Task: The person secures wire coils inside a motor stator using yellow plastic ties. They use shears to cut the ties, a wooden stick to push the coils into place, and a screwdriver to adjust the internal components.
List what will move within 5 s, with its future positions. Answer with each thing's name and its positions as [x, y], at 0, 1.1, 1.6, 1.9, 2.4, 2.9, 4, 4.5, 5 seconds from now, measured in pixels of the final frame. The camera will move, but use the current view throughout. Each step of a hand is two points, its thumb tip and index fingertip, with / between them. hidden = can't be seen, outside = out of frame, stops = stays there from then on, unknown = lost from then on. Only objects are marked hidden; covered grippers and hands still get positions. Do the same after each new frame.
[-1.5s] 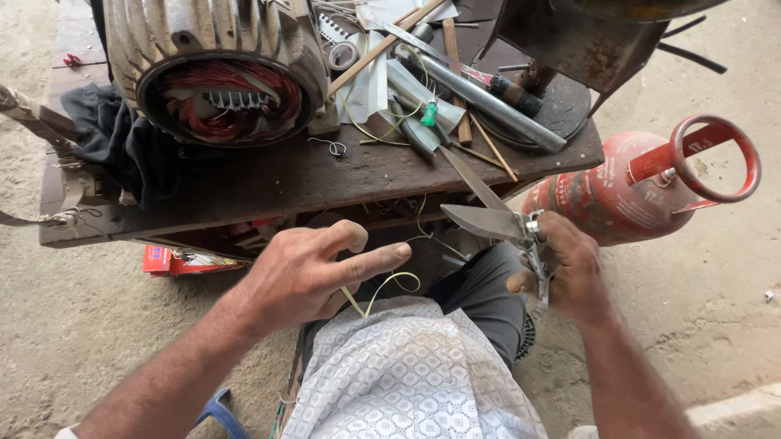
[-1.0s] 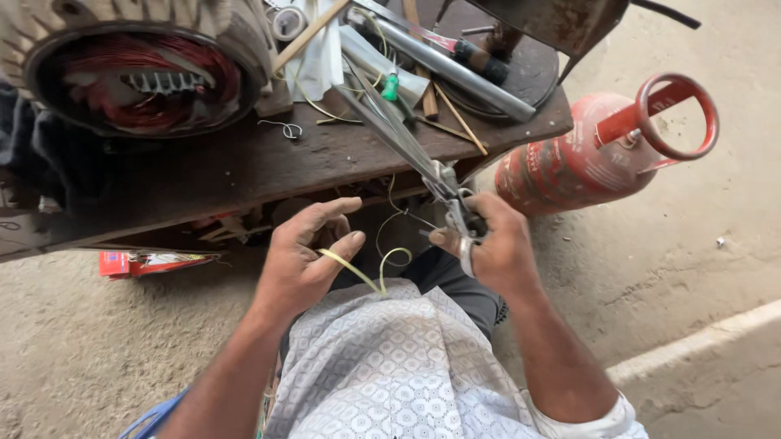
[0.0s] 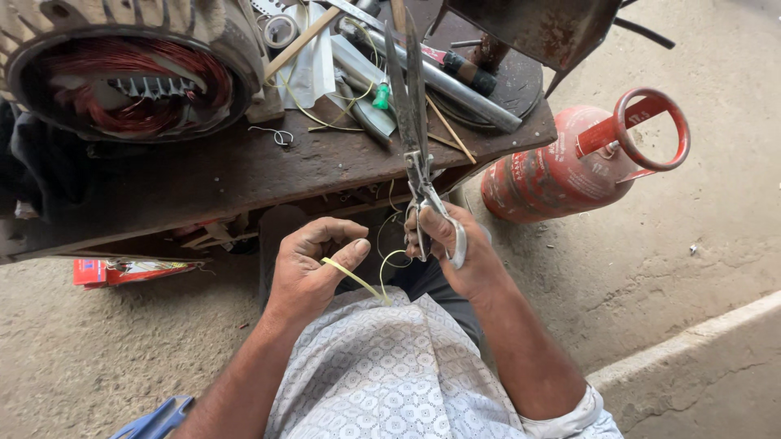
large metal shears: [417, 168] [420, 116] [357, 24] stops
yellow plastic tie: [372, 288] [377, 272] [395, 255] [358, 240] [447, 209] [532, 94] [632, 77] [599, 114] [608, 130]
small green-handled screwdriver: [382, 94] [382, 94] [382, 94] [382, 94] [405, 111] [429, 129] [663, 184] [743, 189] outside
left hand: [363, 246]/[363, 238] [351, 249]/[339, 203] [371, 210]/[373, 184] [314, 211]/[318, 169] [413, 163]/[425, 107] outside outside outside outside
right hand: [432, 209]/[413, 222] [421, 178]/[421, 190] [356, 131]/[353, 107] [418, 145]/[422, 142] [403, 103]/[412, 95] [428, 129]/[436, 118] [663, 195]/[680, 193] outside outside

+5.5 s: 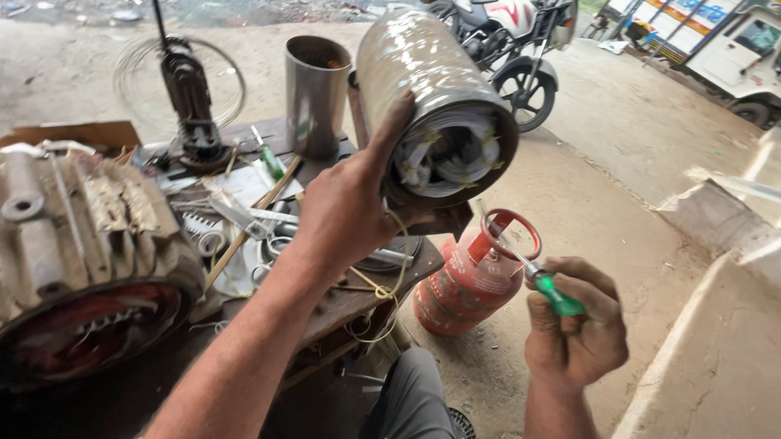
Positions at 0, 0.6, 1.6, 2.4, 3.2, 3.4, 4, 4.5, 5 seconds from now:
yellow plastic tie: [397, 280] [405, 285] [316, 361] [305, 332] [340, 368] [343, 409] [333, 399] [357, 321] [436, 218]
small green-handled screwdriver: [539, 279] [541, 288] hidden [360, 262] stops
long wooden stick: [250, 223] [250, 223] [250, 223] [289, 191] [326, 189] [423, 202] [463, 281] [662, 340] [694, 290]
cylindrical motor stator with white coils: [433, 110] [432, 116] [461, 113] stops
left hand: [427, 220]/[403, 93] [419, 227]/[380, 109] [286, 320]/[268, 287] [269, 231]/[258, 227] [289, 309]/[280, 248] [340, 359]/[344, 309] [314, 341]/[316, 328] [377, 215]/[370, 175] [537, 88]/[544, 61]
right hand: [535, 296]/[560, 280] [538, 298]/[555, 277] [347, 272]/[346, 262] [355, 295]/[354, 273] [357, 278]/[340, 269] [384, 279]/[352, 250] [502, 255]/[467, 262] [689, 348]/[647, 316] [646, 272]/[609, 235]

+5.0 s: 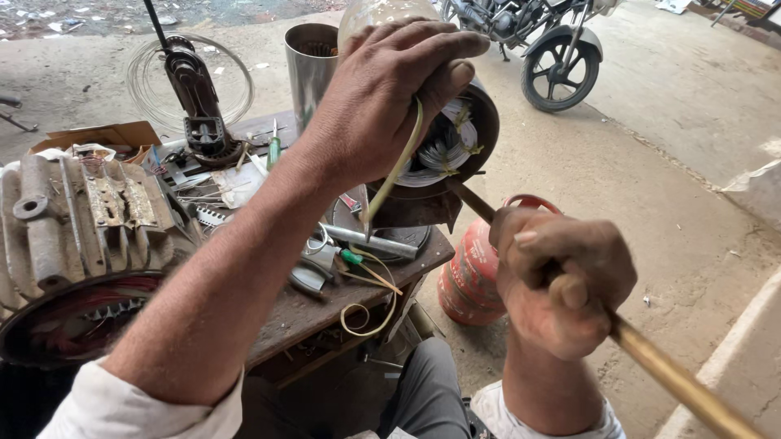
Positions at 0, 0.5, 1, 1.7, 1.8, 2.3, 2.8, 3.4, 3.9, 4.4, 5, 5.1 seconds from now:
yellow plastic tie: [372, 219] [404, 232] [413, 230] [412, 225] [410, 227] [425, 226] [434, 234] [445, 221] hidden hidden [415, 229] [418, 227]
long wooden stick: [598, 317] [559, 269] [567, 299] [497, 305] [495, 298] [488, 302] [491, 297] [491, 240] [467, 268] [467, 225] [470, 334] [535, 317]
left hand: [470, 71]/[482, 38] [483, 90]/[480, 50] [475, 88]/[481, 54] [469, 88]/[477, 58] [469, 85]/[477, 54] [478, 88]/[478, 58] [488, 95]/[484, 68] [493, 88]/[488, 61] unknown
right hand: [572, 288]/[536, 242] [597, 262]/[555, 244] [565, 266]/[509, 246] [462, 278]/[428, 261] [472, 264]/[430, 261] [479, 259]/[446, 275] [501, 258]/[458, 256] [522, 223]/[477, 246] [500, 259]/[456, 262] [479, 200]/[471, 223] [449, 258]/[413, 268] [458, 231]/[429, 241]

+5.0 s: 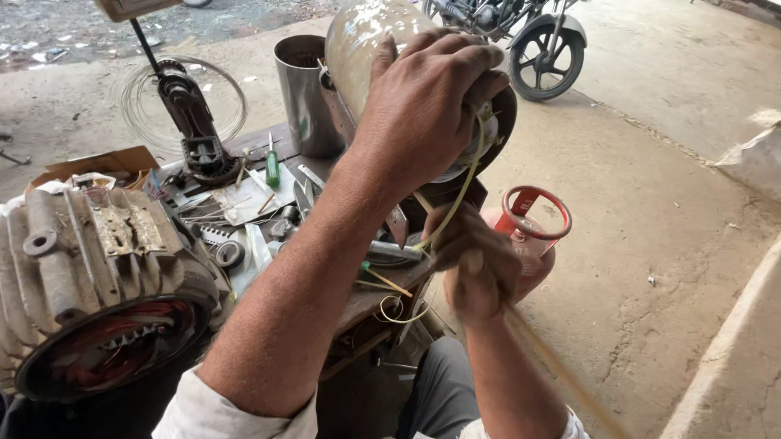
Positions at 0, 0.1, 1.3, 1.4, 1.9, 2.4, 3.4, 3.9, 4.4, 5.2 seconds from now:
yellow plastic tie: [439, 228] [442, 225] [434, 228] [424, 227] [412, 224] [404, 216] [406, 232] [402, 233] [379, 201] hidden
long wooden stick: [519, 323] [580, 301] [632, 271] [632, 318] [657, 253] [693, 257] [552, 342] [560, 340] [612, 371] [585, 326]
left hand: [496, 78]/[495, 53] [497, 79]/[497, 54] [490, 81]/[498, 58] [488, 83]/[499, 60] [472, 88]/[484, 67] [465, 89]/[482, 67] [472, 84]/[481, 60] [460, 83]/[470, 58] [466, 77]/[466, 58] [420, 142]/[370, 52]
right hand: [484, 252]/[444, 266] [489, 225]/[458, 238] [513, 202]/[496, 238] [507, 222]/[490, 253] [509, 194]/[502, 216] [526, 194]/[530, 212] [480, 246]/[457, 272] [456, 215]/[441, 260] [599, 334]/[534, 337] [587, 248]/[522, 247]

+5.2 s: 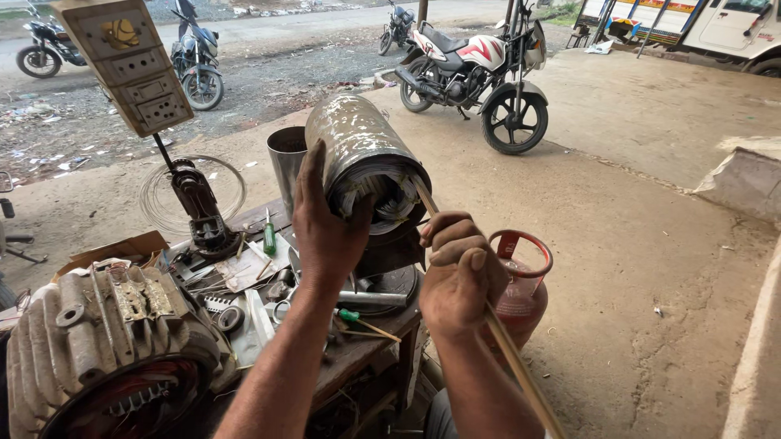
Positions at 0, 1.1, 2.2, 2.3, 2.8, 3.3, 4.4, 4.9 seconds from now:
long wooden stick: [492, 320] [578, 241] [457, 336] [450, 335] [547, 248] [458, 303] [353, 329] [327, 341]
left hand: [369, 199]/[321, 142] [354, 199]/[348, 133] [358, 194]/[354, 132] [356, 193]/[354, 131] [365, 195]/[363, 132] [365, 193]/[353, 124] [330, 168]/[317, 111] [324, 167]/[308, 120]
right hand: [480, 258]/[443, 266] [526, 168]/[495, 227] [407, 255]/[410, 262] [399, 246]/[406, 256] [461, 178]/[456, 217] [377, 236]/[399, 246] [294, 249]/[340, 257] [274, 279]/[305, 274]

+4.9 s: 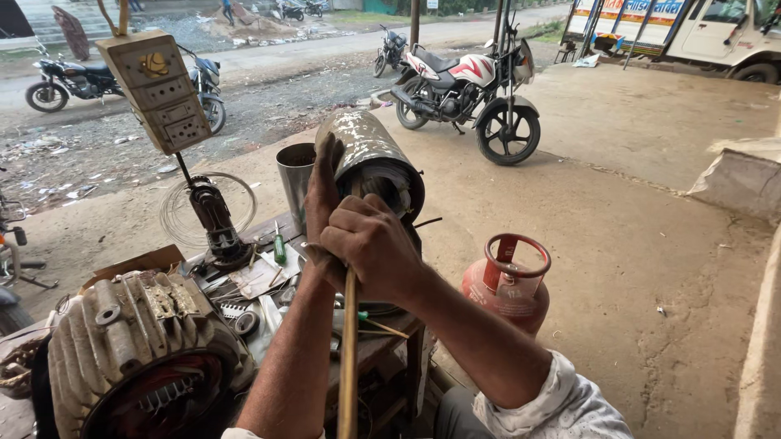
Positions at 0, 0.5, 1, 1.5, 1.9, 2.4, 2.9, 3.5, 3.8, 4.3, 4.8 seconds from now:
long wooden stick: [350, 311] [276, 300] [370, 305] [448, 299] [463, 312] [434, 318] [577, 293] [333, 280] hidden hidden hidden
left hand: [341, 168]/[326, 129] [311, 178]/[330, 166] [339, 178]/[318, 138] [349, 198]/[324, 138] [348, 199]/[337, 142] [343, 197]/[326, 140] [308, 255]/[283, 222] outside/[327, 438] outside/[316, 437] [369, 382]/[365, 381] [407, 360]/[403, 362]
right hand: [307, 256]/[331, 252] [260, 238]/[299, 250] [315, 266]/[349, 266] [383, 233]/[397, 248] [409, 231]/[412, 247] [392, 252]/[402, 258] [541, 272]/[524, 302] [375, 312]/[359, 284] [415, 328]/[411, 324] [452, 374]/[462, 359] [446, 365]/[457, 358]

